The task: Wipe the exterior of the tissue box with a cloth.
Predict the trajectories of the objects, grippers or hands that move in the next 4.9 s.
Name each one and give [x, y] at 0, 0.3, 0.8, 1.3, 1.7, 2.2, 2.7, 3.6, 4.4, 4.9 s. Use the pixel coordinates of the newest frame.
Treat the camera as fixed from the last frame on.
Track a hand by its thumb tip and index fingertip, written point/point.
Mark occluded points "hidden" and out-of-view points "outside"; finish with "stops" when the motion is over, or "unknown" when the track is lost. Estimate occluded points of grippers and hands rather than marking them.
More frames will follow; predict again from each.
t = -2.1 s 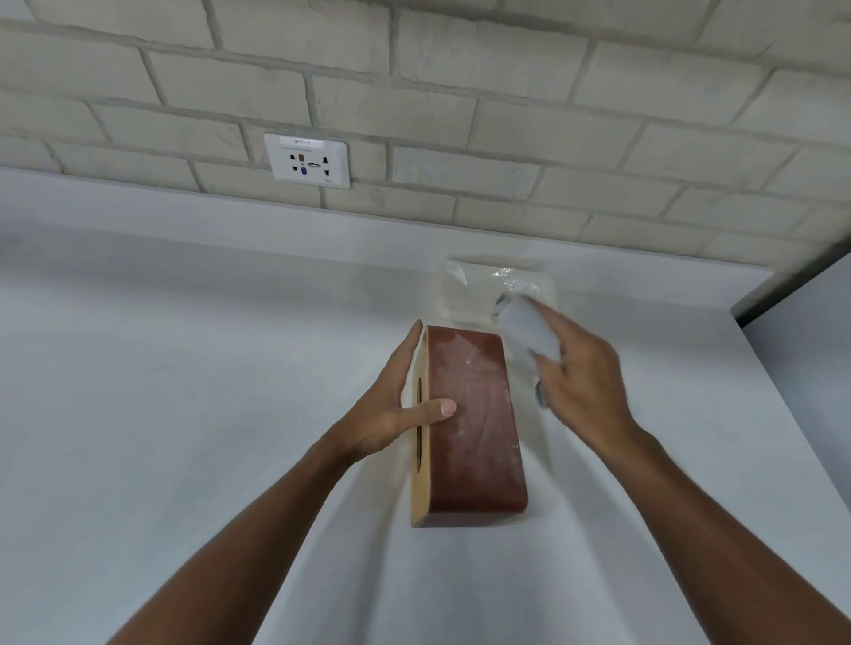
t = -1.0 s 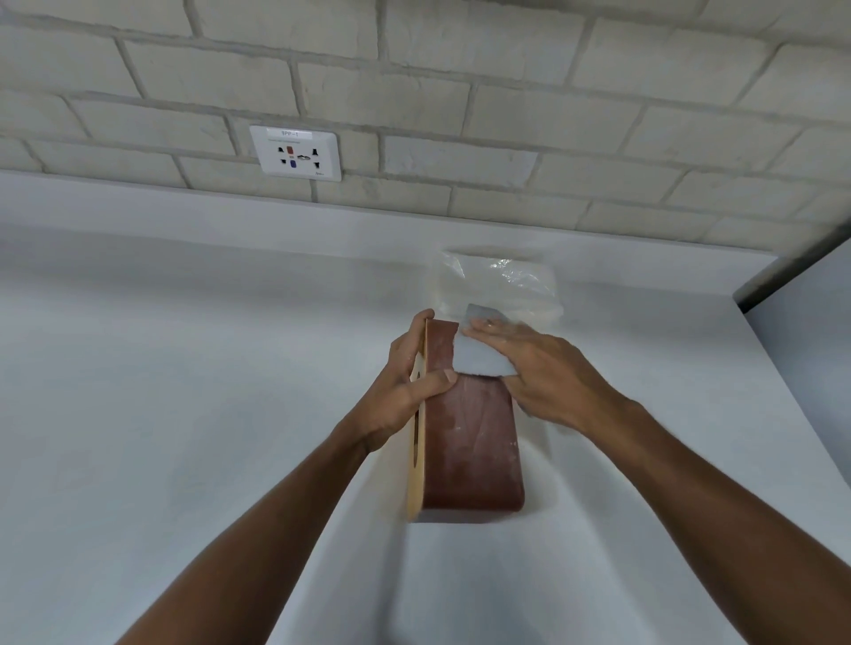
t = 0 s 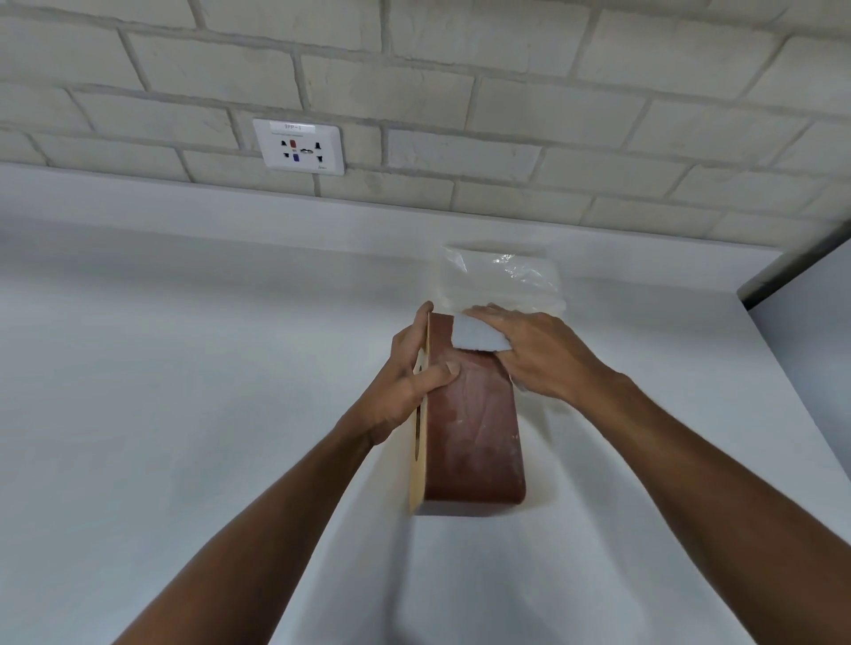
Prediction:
gray cleaning cloth: [487, 332] [485, 336] [496, 337] [493, 348] [472, 340] [487, 344] [461, 347] [502, 350] [498, 354] [467, 340]
right hand: [495, 336]/[465, 301] [500, 345]/[466, 304] [516, 352]/[479, 307] [513, 366]/[473, 320] [486, 355]/[450, 316] [496, 354]/[462, 321] [465, 364]/[422, 336] [513, 360]/[479, 321] [502, 368]/[473, 332] [477, 346]/[450, 310]

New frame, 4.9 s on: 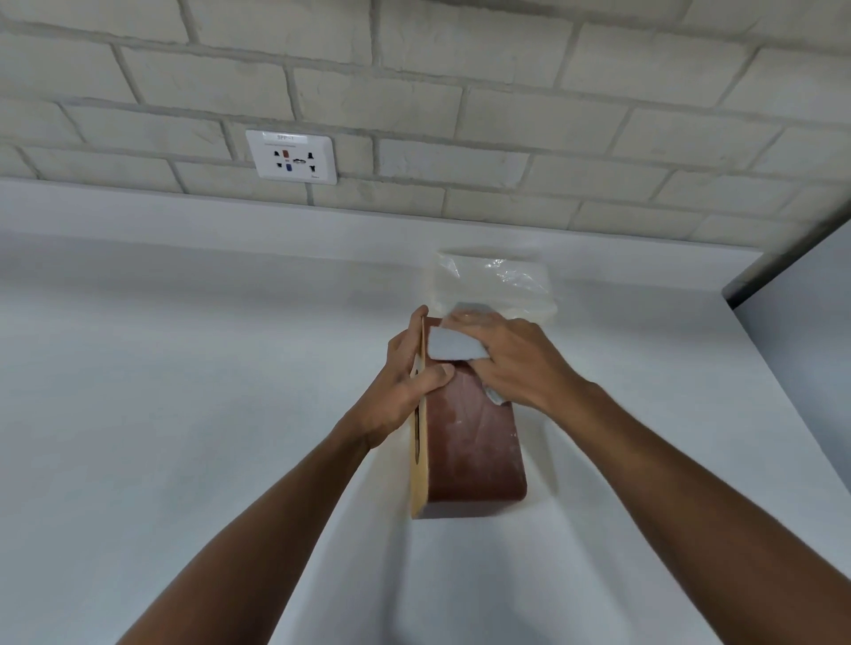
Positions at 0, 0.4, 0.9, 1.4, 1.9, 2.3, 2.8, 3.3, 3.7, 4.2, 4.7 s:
gray cleaning cloth: [463, 343] [456, 345] [472, 347] [491, 361] [478, 364] [460, 371] [474, 362] [495, 359] [466, 370] [456, 364] [485, 396]
left hand: [453, 365]/[424, 305] [451, 371]/[423, 307] [455, 364]/[426, 301] [455, 400]/[430, 312] [451, 402]/[428, 312] [453, 404]/[430, 314] [449, 399]/[429, 312] [451, 397]/[430, 313] [454, 402]/[433, 314] [451, 404]/[432, 313] [451, 395]/[429, 313]
right hand: [472, 349]/[445, 314] [461, 360]/[428, 328] [481, 360]/[448, 327] [495, 378]/[459, 344] [480, 381]/[443, 350] [464, 393]/[428, 362] [473, 374]/[445, 345] [500, 373]/[469, 340] [466, 389]/[431, 359] [455, 388]/[424, 354] [501, 429]/[457, 384]

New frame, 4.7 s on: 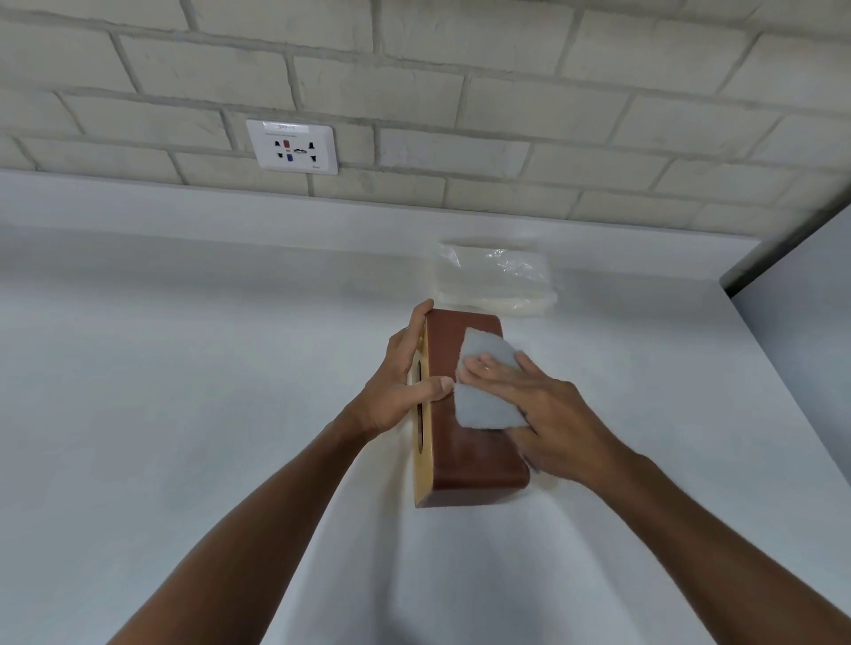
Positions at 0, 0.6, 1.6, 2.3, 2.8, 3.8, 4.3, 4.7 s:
gray cleaning cloth: [489, 382] [510, 376] [503, 381] [512, 397] [479, 385] [498, 377] [493, 386] [462, 397]
left hand: [455, 382]/[432, 302] [455, 382]/[433, 300] [455, 381]/[433, 301] [460, 425]/[437, 333] [460, 425]/[436, 334] [456, 439]/[443, 329] [459, 444]/[441, 330] [461, 448]/[436, 327]
right hand: [505, 413]/[461, 371] [520, 391]/[493, 346] [516, 398]/[496, 345] [543, 421]/[491, 373] [491, 422]/[449, 378] [508, 403]/[470, 363] [500, 419]/[464, 373] [463, 431]/[426, 390]

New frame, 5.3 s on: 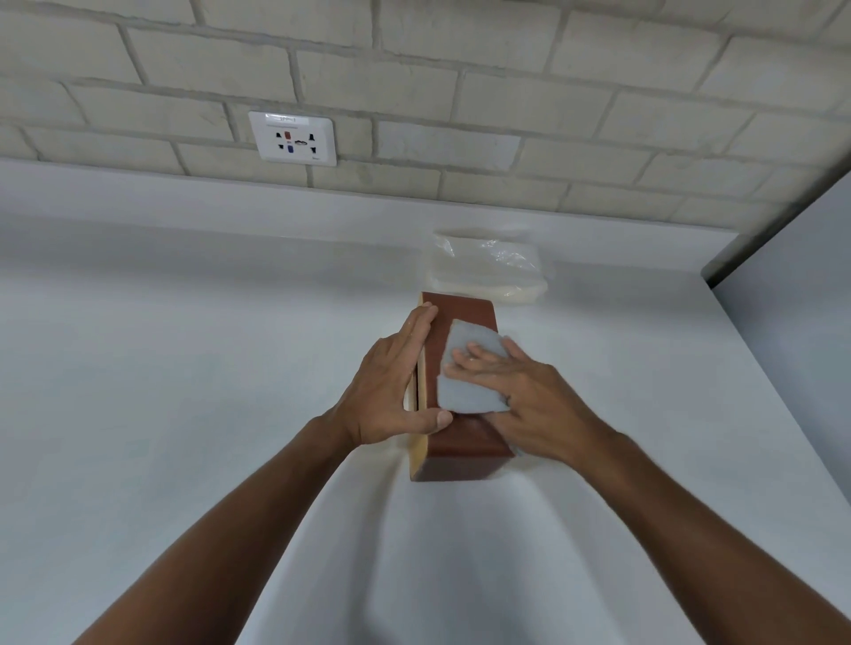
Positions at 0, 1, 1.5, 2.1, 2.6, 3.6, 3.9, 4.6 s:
gray cleaning cloth: [476, 368] [499, 377] [494, 388] [482, 384] [504, 399] [507, 393] [496, 338] [482, 430]
left hand: [456, 411]/[429, 304] [455, 415]/[434, 308] [455, 415]/[436, 311] [454, 416]/[437, 311] [454, 417]/[438, 312] [458, 477]/[432, 330] [453, 473]/[433, 332] [449, 468]/[436, 338]
right hand: [473, 404]/[443, 363] [505, 401]/[467, 366] [507, 415]/[464, 378] [495, 411]/[457, 374] [525, 427]/[479, 384] [509, 413]/[487, 369] [493, 351]/[487, 315] [506, 470]/[456, 418]

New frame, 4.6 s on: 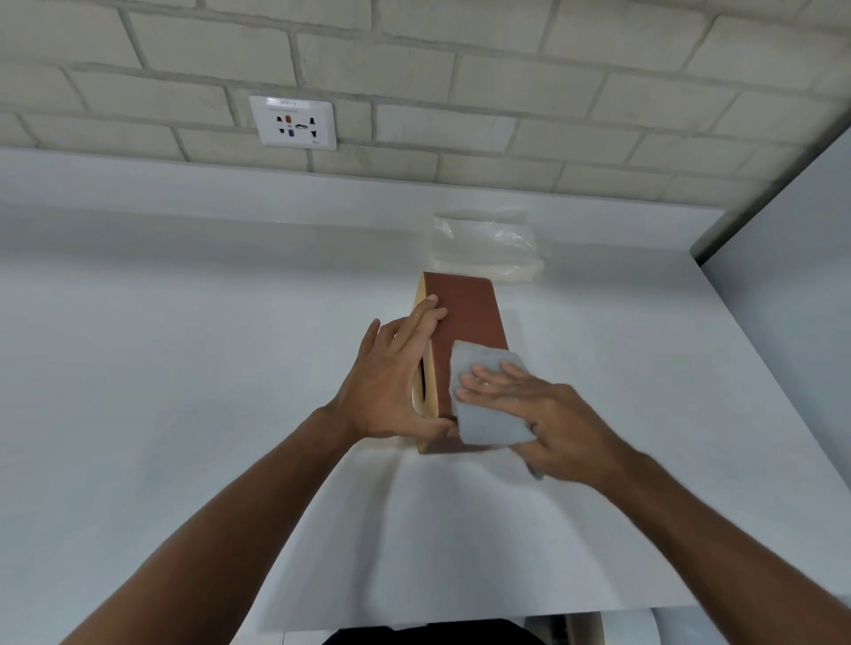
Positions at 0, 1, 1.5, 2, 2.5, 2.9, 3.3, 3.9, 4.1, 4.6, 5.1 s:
gray cleaning cloth: [489, 394] [509, 392] [484, 385] [475, 398] [494, 379] [493, 419] [494, 431] [479, 362] [495, 365] [492, 374] [482, 361]
right hand: [512, 429]/[465, 382] [526, 424]/[484, 378] [497, 416]/[458, 369] [485, 434]/[442, 388] [505, 411]/[470, 363] [500, 446]/[468, 404] [490, 452]/[475, 411] [473, 390]/[454, 346] [491, 388]/[469, 347] [494, 402]/[469, 359] [490, 394]/[461, 347]

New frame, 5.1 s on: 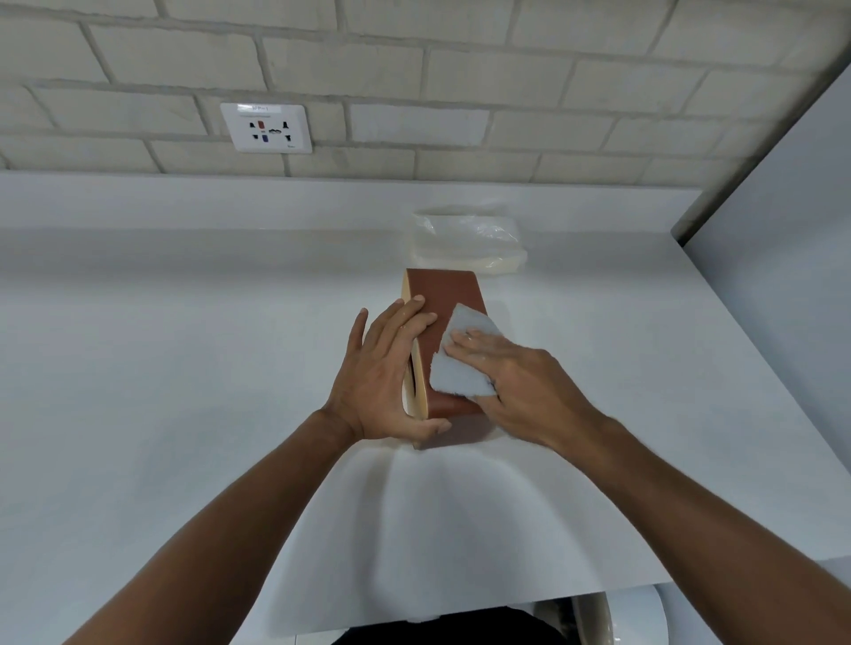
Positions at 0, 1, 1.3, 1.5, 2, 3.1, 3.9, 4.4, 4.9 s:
brown tissue box with wooden lid: [451, 355] [452, 351] [467, 342] [487, 332] [478, 302] [468, 310] stops
gray cleaning cloth: [467, 354] [527, 399] [548, 360] [566, 322] [547, 287] [472, 300] [509, 297] [527, 341] [581, 266]
left hand: [451, 422]/[430, 314] [443, 471]/[412, 365] [447, 447]/[423, 316] [470, 406]/[438, 267] [494, 344]/[414, 219] [491, 315]/[431, 232] [481, 330]/[463, 224] [482, 330]/[460, 232] [476, 259]/[432, 225]
right hand: [476, 386]/[446, 341] [526, 392]/[504, 374] [544, 330]/[536, 352] [564, 302]/[547, 318] [538, 270]/[532, 278] [489, 323]/[428, 304] [523, 319]/[479, 281] [538, 366]/[512, 321] [588, 251]/[583, 268]

